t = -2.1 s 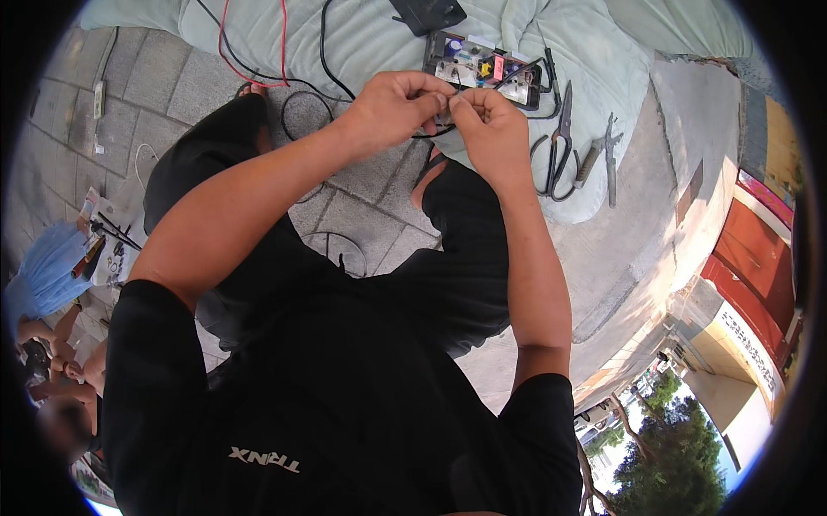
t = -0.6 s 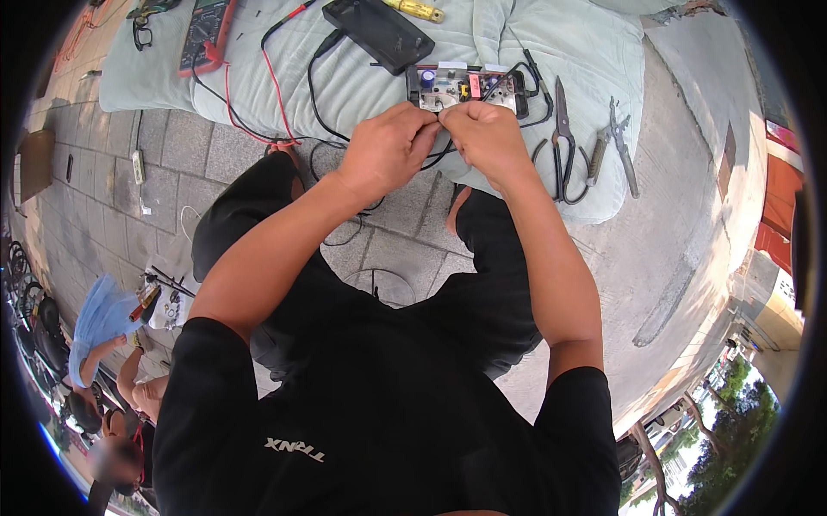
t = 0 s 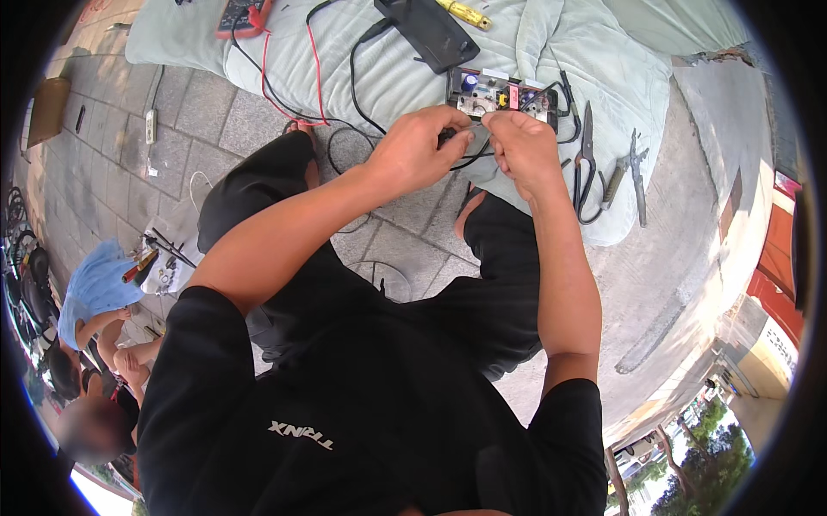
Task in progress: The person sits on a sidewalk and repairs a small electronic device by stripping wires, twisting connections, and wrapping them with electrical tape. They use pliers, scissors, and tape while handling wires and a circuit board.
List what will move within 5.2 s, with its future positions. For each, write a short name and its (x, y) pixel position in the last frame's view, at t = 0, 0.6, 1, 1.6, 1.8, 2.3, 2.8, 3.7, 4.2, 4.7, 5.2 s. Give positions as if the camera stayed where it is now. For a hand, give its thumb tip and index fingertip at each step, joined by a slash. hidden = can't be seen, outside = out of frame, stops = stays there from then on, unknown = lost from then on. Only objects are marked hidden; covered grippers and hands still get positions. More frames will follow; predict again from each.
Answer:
black power cord: (465, 160) (458, 163) (450, 166) (467, 163) (459, 161) (460, 162) (446, 162) (415, 185) stops
left hand: (468, 133)/(464, 124) (463, 126)/(459, 128) (453, 124)/(461, 126) (458, 147)/(455, 153) (439, 161)/(436, 161) (431, 180)/(422, 170) (412, 190)/(412, 180) (432, 147)/(437, 133) (170, 173)/(182, 179) (267, 205)/(268, 203) (246, 250)/(247, 245)
right hand: (489, 118)/(486, 128) (486, 119)/(483, 132) (489, 117)/(487, 124) (507, 114)/(505, 122) (506, 108)/(506, 115) (516, 122)/(514, 128) (500, 83)/(501, 79) (504, 128)/(508, 127) (463, 200)/(468, 197) (459, 206)/(465, 202) (460, 162)/(470, 186)

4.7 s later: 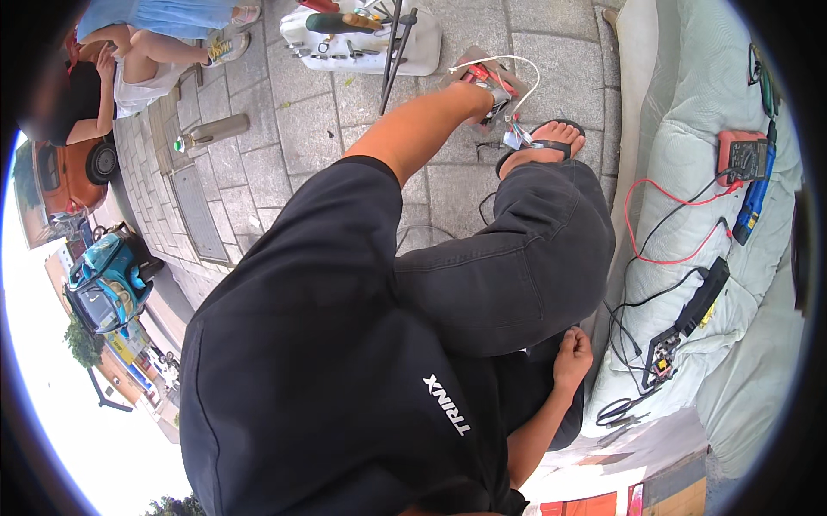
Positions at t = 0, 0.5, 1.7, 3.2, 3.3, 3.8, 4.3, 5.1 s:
roll of black electrical tape: hidden (469, 163) (497, 324) (476, 386) (480, 385) (490, 471) (493, 491) (460, 450)
strip of black electrical tape: hidden hidden hidden (511, 395) (519, 395) (501, 449) (506, 460) (537, 384)
left hand: (467, 118)/(467, 115) (469, 181)/(469, 171) (481, 348)/(487, 328) (476, 383)/(457, 364) (482, 381)/(461, 359) (471, 445)/(468, 465) (467, 467)/(479, 482) (435, 455)/(439, 444)
right hand: (571, 331)/(572, 329) (613, 335)/(595, 342) (502, 348)/(517, 349) (531, 407)/(532, 407) (540, 406)/(541, 406) (546, 400)/(550, 385) (497, 442)/(521, 455) (536, 378)/(542, 377)

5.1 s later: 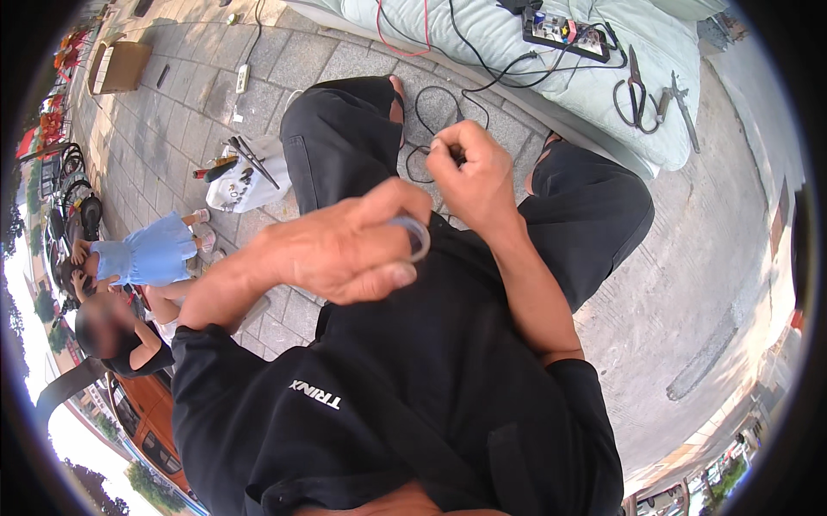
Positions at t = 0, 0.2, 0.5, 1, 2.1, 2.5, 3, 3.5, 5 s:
black power cord: (498, 81) (498, 81) (498, 81) (498, 81) (525, 76) (523, 75) (514, 59) (515, 55) (522, 72)
roll of black electrical tape: (406, 239) (428, 80) outside stops
strip of black electrical tape: (456, 154) (550, 104) (640, 30) (634, 49) (560, 58) (537, 62) (529, 64) (528, 65) (529, 78)
left hand: (405, 278)/(391, 259) (438, 118)/(428, 107) outside (520, 47)/(509, 42) (524, 64)/(521, 63) (522, 68)/(519, 63) (522, 67)/(515, 51) (523, 65)/(530, 50) (522, 52)/(517, 50)
right hand: (437, 149)/(444, 144) (553, 84)/(550, 84) (643, 32)/(636, 23) (636, 55)/(632, 45) (564, 64)/(559, 45) (542, 64)/(543, 65) (534, 59)/(527, 63) (531, 58)/(526, 64) (528, 55)/(519, 56)

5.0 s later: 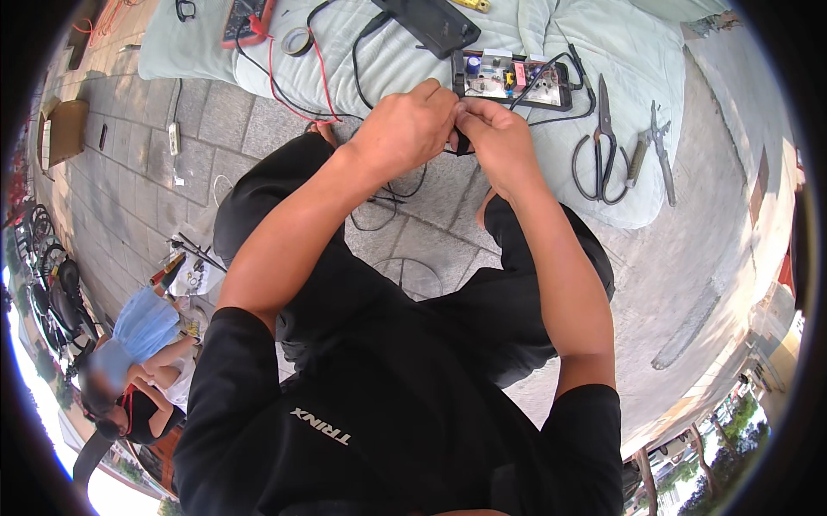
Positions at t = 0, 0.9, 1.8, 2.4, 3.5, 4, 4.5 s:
black power cord: (450, 147) (448, 149) (422, 169) (410, 167) (406, 169) (413, 169) (419, 163)
strip of black electrical tape: (461, 142) (453, 110) (454, 101) (446, 103) (462, 121) (469, 125) hidden
left hand: (449, 112)/(444, 108) (441, 116)/(431, 104) (444, 115)/(431, 109) (431, 115)/(434, 123) (433, 119)/(438, 116) (445, 119)/(443, 116) (460, 119)/(449, 113)
right hand: (459, 112)/(448, 111) (459, 114)/(457, 117) (470, 105)/(463, 112) (455, 110)/(448, 119) (492, 117)/(452, 116) (458, 125)/(447, 125) (470, 119)/(461, 116)

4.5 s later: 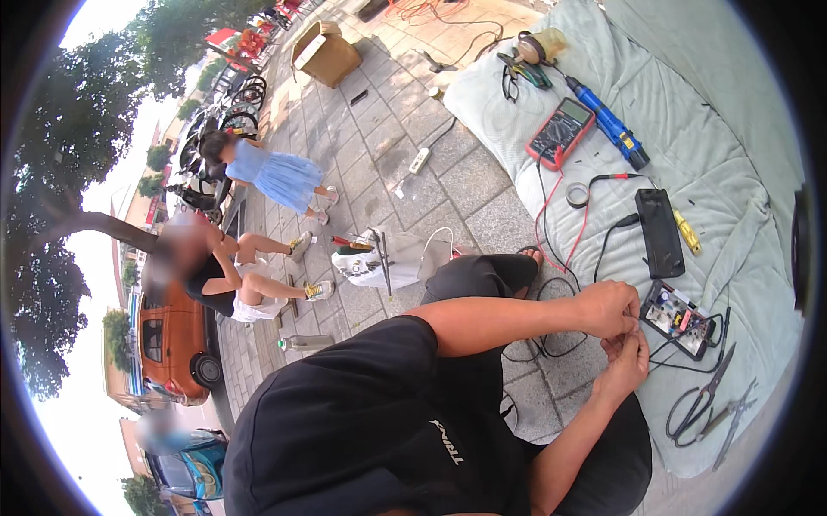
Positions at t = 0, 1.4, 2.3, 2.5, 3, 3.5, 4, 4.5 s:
black power cord: (584, 341) (583, 340) (572, 338) (599, 335) (582, 350) (579, 351) (605, 340) (602, 342)
left hand: (628, 326)/(624, 317) (625, 324)/(624, 310) (610, 323)/(606, 312) (610, 321)/(608, 315) (617, 324)/(616, 316) (620, 321)/(615, 324) (615, 323)/(611, 321) (614, 325)/(614, 317)

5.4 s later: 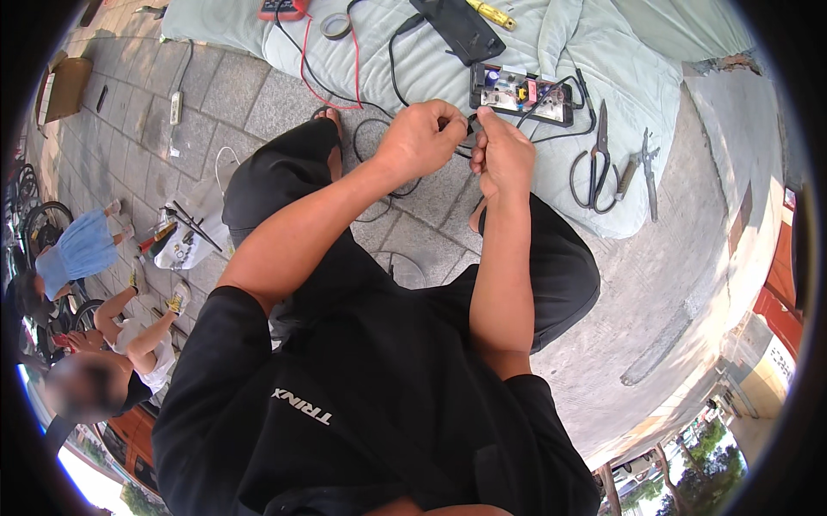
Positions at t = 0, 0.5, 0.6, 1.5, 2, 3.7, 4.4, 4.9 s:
black power cord: (461, 152) (461, 154) (460, 154) (435, 164) (458, 152) stops
right hand: (486, 111)/(479, 124) (481, 111)/(475, 121) (480, 110)/(475, 121) (487, 109)/(470, 122) (477, 121)/(476, 131) (473, 122)/(465, 125) (468, 128)/(461, 123) (470, 125)/(462, 133)

